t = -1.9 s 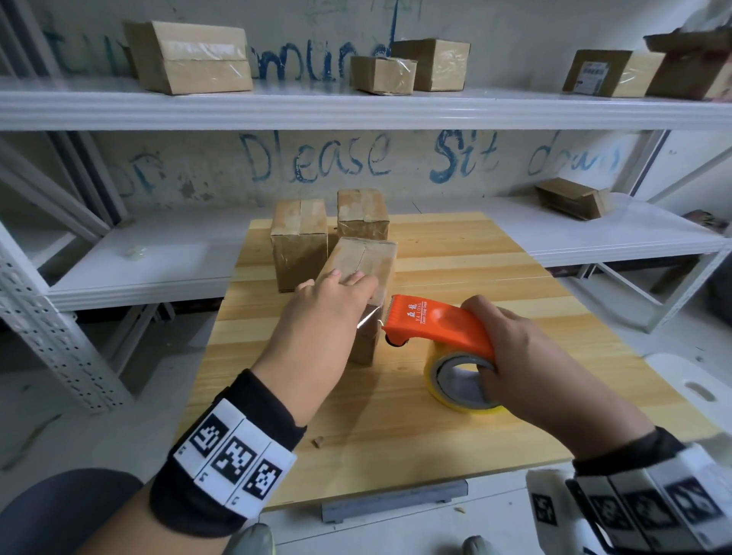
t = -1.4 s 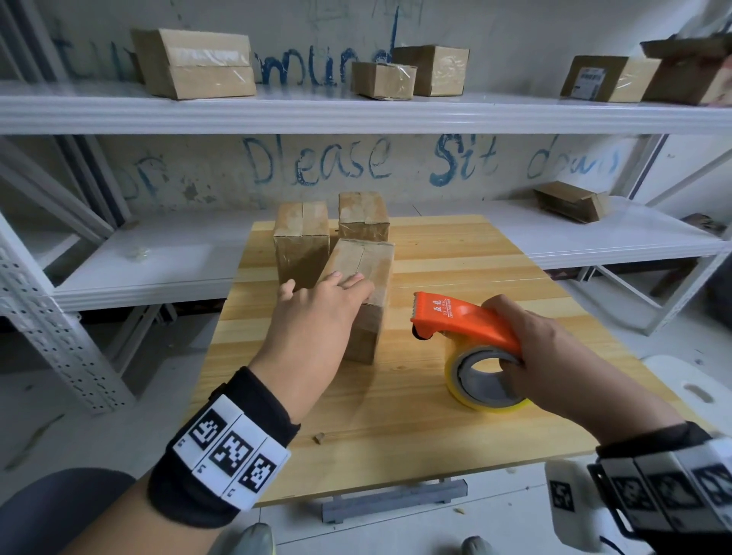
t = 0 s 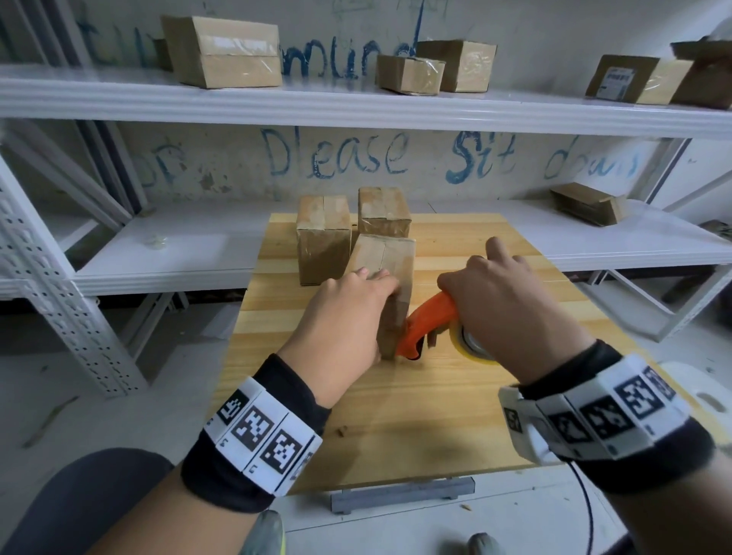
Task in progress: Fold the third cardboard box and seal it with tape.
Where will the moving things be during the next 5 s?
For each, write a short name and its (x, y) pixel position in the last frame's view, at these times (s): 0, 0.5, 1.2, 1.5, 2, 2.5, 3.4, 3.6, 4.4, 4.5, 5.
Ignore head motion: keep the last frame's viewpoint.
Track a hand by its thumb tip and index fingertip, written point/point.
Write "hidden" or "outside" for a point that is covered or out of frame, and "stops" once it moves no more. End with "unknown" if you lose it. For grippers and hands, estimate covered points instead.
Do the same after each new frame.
orange tape dispenser with tape roll: (448, 324) (479, 351) (503, 338) (506, 341) (521, 332) stops
small cardboard box with pale top: (385, 289) (377, 286) (379, 287) (379, 288) (378, 290) (375, 291) (375, 294) (373, 294) (366, 295) stops
left hand: (372, 339)/(398, 278) (361, 329)/(390, 276) (371, 335)/(398, 265) (384, 333)/(397, 262) (378, 292)/(396, 265) (387, 289)/(391, 264) (338, 316)/(393, 270) (332, 314)/(392, 270) (341, 291)/(346, 255) (347, 295)/(337, 257) (342, 313)/(335, 290)
right hand: (455, 287)/(446, 292) (498, 327)/(452, 327) (507, 339)/(519, 350) (518, 338)/(531, 351) (442, 328)/(432, 294) (423, 324)/(403, 296) (412, 310)/(400, 292) (408, 310)/(398, 294) (394, 302)/(409, 308) stops

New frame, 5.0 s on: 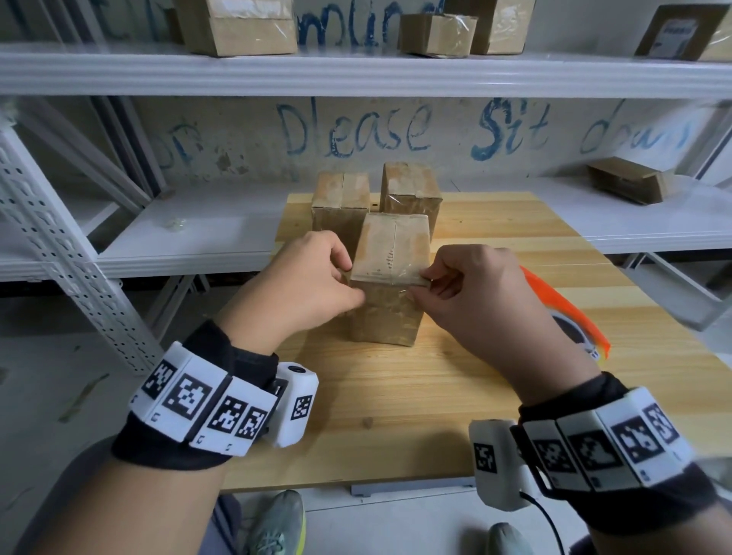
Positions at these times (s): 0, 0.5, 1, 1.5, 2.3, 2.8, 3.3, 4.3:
left hand: (364, 298)/(357, 273) (351, 288)/(361, 249) (367, 286)/(372, 254) (368, 287)/(372, 261) (368, 300)/(363, 284) (372, 304)/(364, 287) (409, 289)/(376, 282) (414, 294)/(375, 282)
right hand: (419, 290)/(433, 291) (411, 290)/(444, 295) (419, 294)/(443, 299) (422, 280)/(449, 305) (416, 302)/(447, 301) (426, 300)/(451, 302) (428, 288)/(453, 308) (444, 289)/(447, 303)

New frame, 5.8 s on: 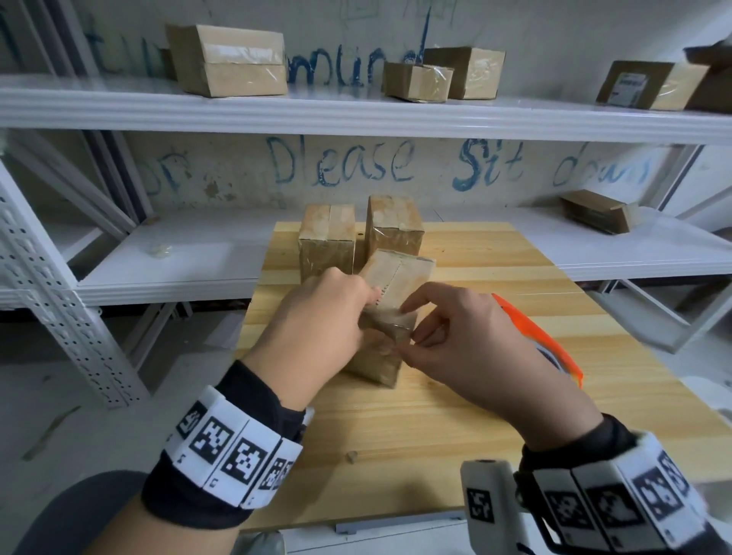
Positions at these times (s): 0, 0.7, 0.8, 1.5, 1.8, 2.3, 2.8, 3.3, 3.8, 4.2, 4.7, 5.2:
small cardboard box with pale top: (388, 315) (403, 312) (404, 312) (414, 313) (429, 314) (444, 310) (459, 295) (463, 287) (453, 276) (442, 270) (444, 266) (451, 268)
small taped brown cardboard box: (393, 225) (393, 225) (393, 225) (393, 225) (393, 225) (393, 225) (403, 238) (398, 238) (393, 254) stops
small taped brown cardboard box: (327, 239) (327, 239) (327, 239) (327, 239) (327, 239) (327, 239) (327, 239) (327, 239) (336, 258) (335, 253) (337, 259) (336, 261)
left hand: (382, 338)/(384, 289) (402, 329)/(391, 293) (404, 329)/(395, 291) (400, 338)/(411, 284) (407, 333)/(422, 289) (414, 316)/(432, 297) (392, 236)/(417, 206) (373, 235)/(398, 244) (378, 252)/(362, 215) (338, 263)/(350, 228) (339, 260)/(351, 232) (346, 251)/(353, 226)
right hand: (396, 350)/(400, 317) (427, 354)/(432, 355) (430, 360)/(436, 368) (405, 359)/(436, 276) (438, 342)/(433, 277) (453, 336)/(445, 272) (481, 318)/(466, 262) (483, 310)/(470, 254) (480, 292)/(469, 248) (448, 295)/(460, 244) (462, 303)/(470, 231) (494, 369)/(522, 293)

